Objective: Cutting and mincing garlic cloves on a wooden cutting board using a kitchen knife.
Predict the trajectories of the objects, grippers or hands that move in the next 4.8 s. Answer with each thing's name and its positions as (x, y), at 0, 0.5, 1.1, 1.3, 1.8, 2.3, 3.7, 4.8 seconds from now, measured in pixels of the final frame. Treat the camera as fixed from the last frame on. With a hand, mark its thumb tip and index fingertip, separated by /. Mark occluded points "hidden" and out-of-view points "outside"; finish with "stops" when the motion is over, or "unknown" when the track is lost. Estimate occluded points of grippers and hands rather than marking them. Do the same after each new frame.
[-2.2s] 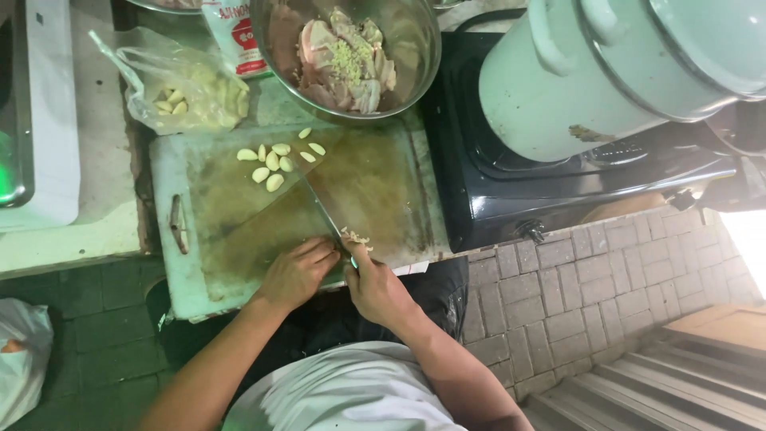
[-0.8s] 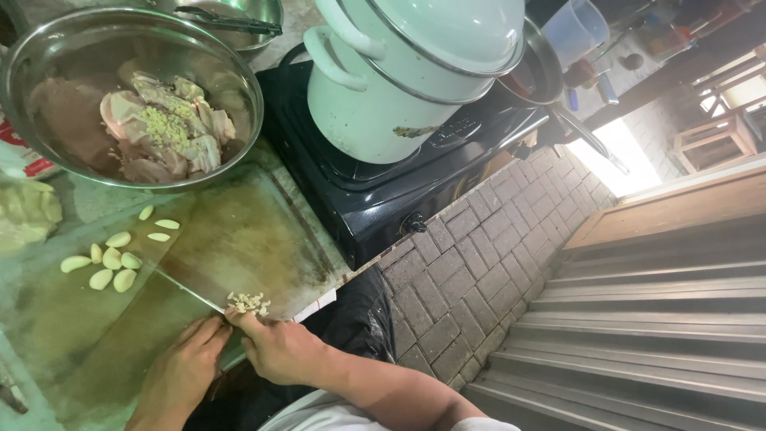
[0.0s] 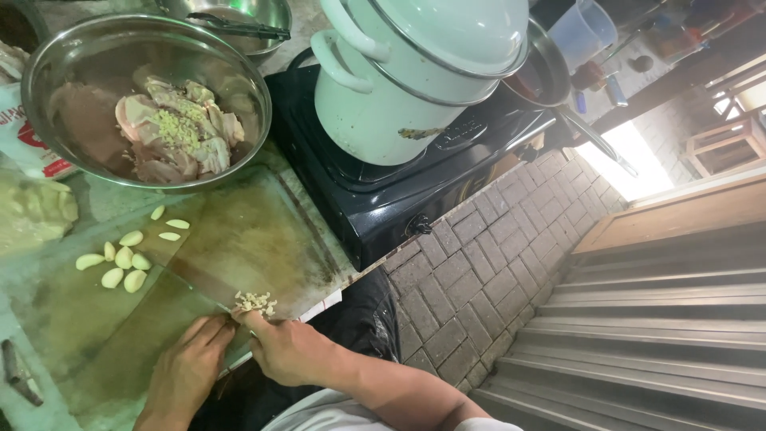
right hand: (254, 340)/(240, 313) (253, 343)/(238, 315) (251, 345)/(239, 317) (252, 344)/(238, 315) (248, 342)/(234, 316) (247, 341)/(234, 313) (247, 342)/(232, 315) (238, 342)/(232, 319)

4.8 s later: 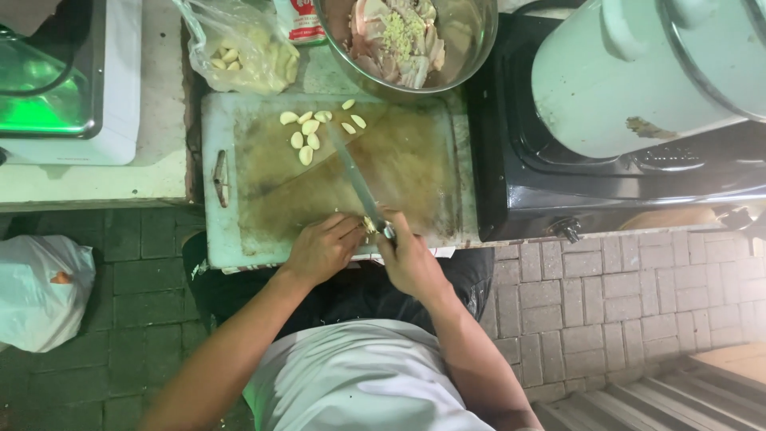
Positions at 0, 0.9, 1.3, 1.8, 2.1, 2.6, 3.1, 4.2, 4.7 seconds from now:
kitchen knife: (361, 189) (389, 171) (401, 166) (426, 221) (418, 221) (396, 214) (393, 207) (387, 202) (380, 194)
pile of minced garlic: (373, 224) (390, 223) stops
left hand: (364, 234)/(362, 232) (395, 234)/(386, 216) (387, 219)/(385, 219) (312, 210)/(309, 192) (381, 245)/(385, 207) (390, 235)/(377, 218) (376, 251)/(381, 209) (386, 237)/(387, 217) (388, 239)/(385, 225)
right hand: (375, 241)/(378, 220) (419, 236)/(411, 197) (421, 234)/(421, 193) (449, 285)/(443, 246) (435, 290)/(432, 250) (412, 272)/(406, 237) (415, 266)/(406, 228) (409, 260)/(401, 223) (402, 254)/(393, 216)

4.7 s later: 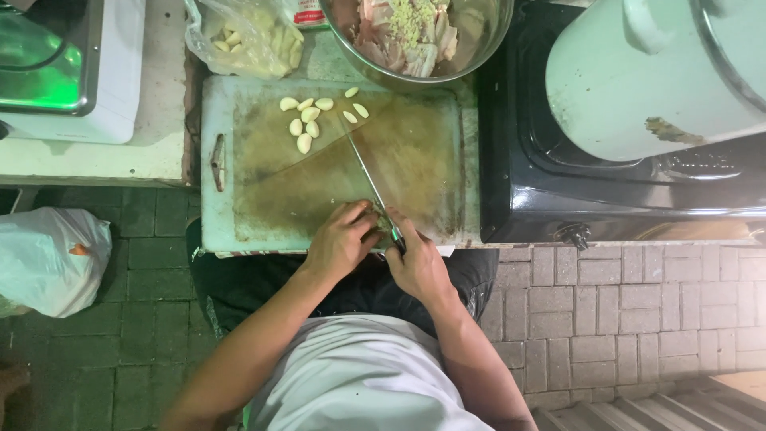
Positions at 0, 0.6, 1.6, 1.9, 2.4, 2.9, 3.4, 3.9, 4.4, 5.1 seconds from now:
kitchen knife: (372, 187) (383, 193) (371, 191) (366, 185) (364, 187) (353, 185) (348, 181) (389, 189) (379, 184) (372, 190)
left hand: (381, 233)/(379, 220) (372, 239)/(374, 220) (369, 227)/(365, 220) (366, 225)/(363, 222) (360, 225)/(359, 220) (351, 221)/(351, 221) (351, 223)/(346, 221) (370, 213)/(370, 212) (363, 223)/(369, 209) (365, 224)/(365, 221)
right hand: (392, 251)/(384, 211) (405, 247)/(398, 214) (382, 244)/(379, 215) (374, 245)/(374, 216) (370, 253)/(370, 223) (360, 247)/(360, 218) (359, 249)/(358, 220) (401, 245)/(397, 222) (386, 252)/(386, 224) (371, 253)/(374, 225)

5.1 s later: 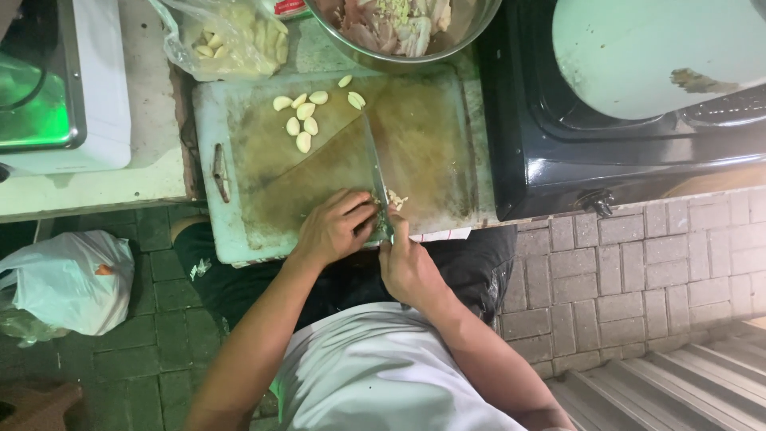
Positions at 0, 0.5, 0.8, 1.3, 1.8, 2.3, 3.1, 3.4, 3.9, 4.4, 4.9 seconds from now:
kitchen knife: (378, 182) (371, 186) (366, 183) (379, 175) (375, 183) (397, 185) (385, 181) (381, 181) (377, 186) (369, 186) (361, 189)
left hand: (376, 217)/(375, 214) (375, 215)/(374, 214) (373, 213)/(373, 212) (378, 203)/(379, 197) (381, 215)/(382, 214) (370, 215)/(369, 198) (373, 208)/(375, 207) (371, 208)/(374, 206) (370, 210)/(373, 208) (364, 213)/(369, 206) (356, 209)/(356, 209)
right hand: (385, 247)/(385, 218) (384, 247)/(383, 215) (384, 246)/(382, 217) (410, 235)/(405, 215) (394, 244)/(387, 212) (420, 236)/(416, 213) (392, 238)/(392, 211) (389, 242)/(390, 216) (384, 246)/(385, 214) (380, 247)/(382, 213) (373, 250)/(375, 212)

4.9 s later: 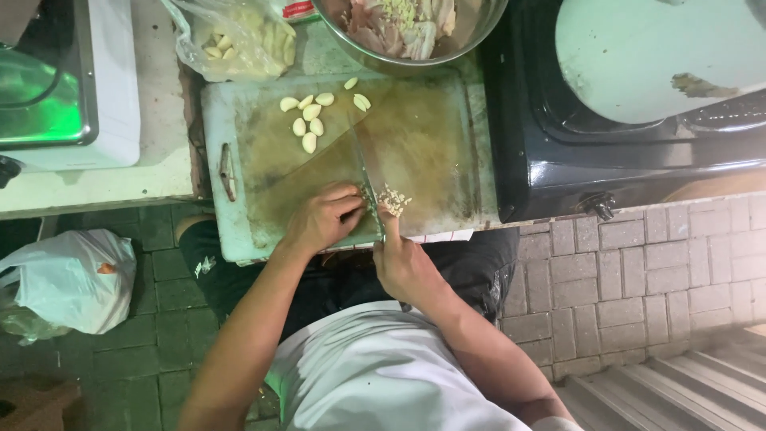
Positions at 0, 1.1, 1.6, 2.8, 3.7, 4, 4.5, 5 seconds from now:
kitchen knife: (369, 189) (413, 177) (413, 55) (585, 127) (451, 205) (396, 208) (381, 185) (468, 136)
pile of minced garlic: (390, 202) (390, 202) (390, 202) (390, 202) (395, 204) (389, 196) (380, 183) hidden
left hand: (363, 209)/(363, 209) (371, 196)/(359, 201) (466, 131)/(514, 83) outside (393, 195)/(371, 169) (417, 186)/(372, 156) (402, 178)/(363, 144) outside
right hand: (379, 249)/(381, 212) (456, 248)/(474, 225) (487, 155)/(524, 143) (618, 221)/(674, 238) (478, 251)/(467, 230) (422, 251)/(410, 233) (408, 253)/(396, 231) (488, 220)/(480, 177)

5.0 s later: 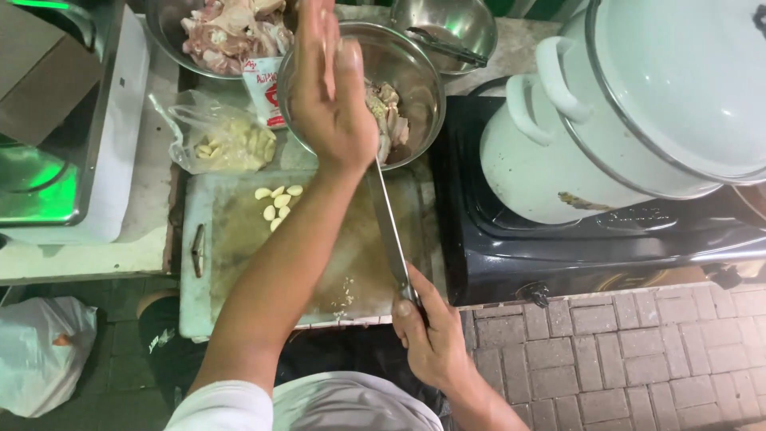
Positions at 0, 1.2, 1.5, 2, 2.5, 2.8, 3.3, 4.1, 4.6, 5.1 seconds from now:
kitchen knife: (390, 233) (390, 300) (380, 303) (352, 319) (331, 318) (355, 248) (410, 306) (366, 192) (390, 145) (388, 140)
left hand: (350, 56)/(324, 9) (355, 333)/(323, 262) (350, 323)/(312, 245) (343, 279)/(305, 246) (329, 269)/(290, 243) (312, 164)/(296, 129) (365, 56)/(358, 46) (239, 55)/(328, 23) (230, 3)/outside (230, 20)/(354, 16)
right hand: (406, 305)/(401, 267) (427, 342)/(412, 328) (417, 340)/(403, 327) (379, 344)/(363, 329) (350, 342)/(339, 336) (377, 311)/(372, 278) (437, 357)/(430, 336) (400, 245)/(387, 225) (414, 210)/(401, 190) (406, 201)/(395, 182)

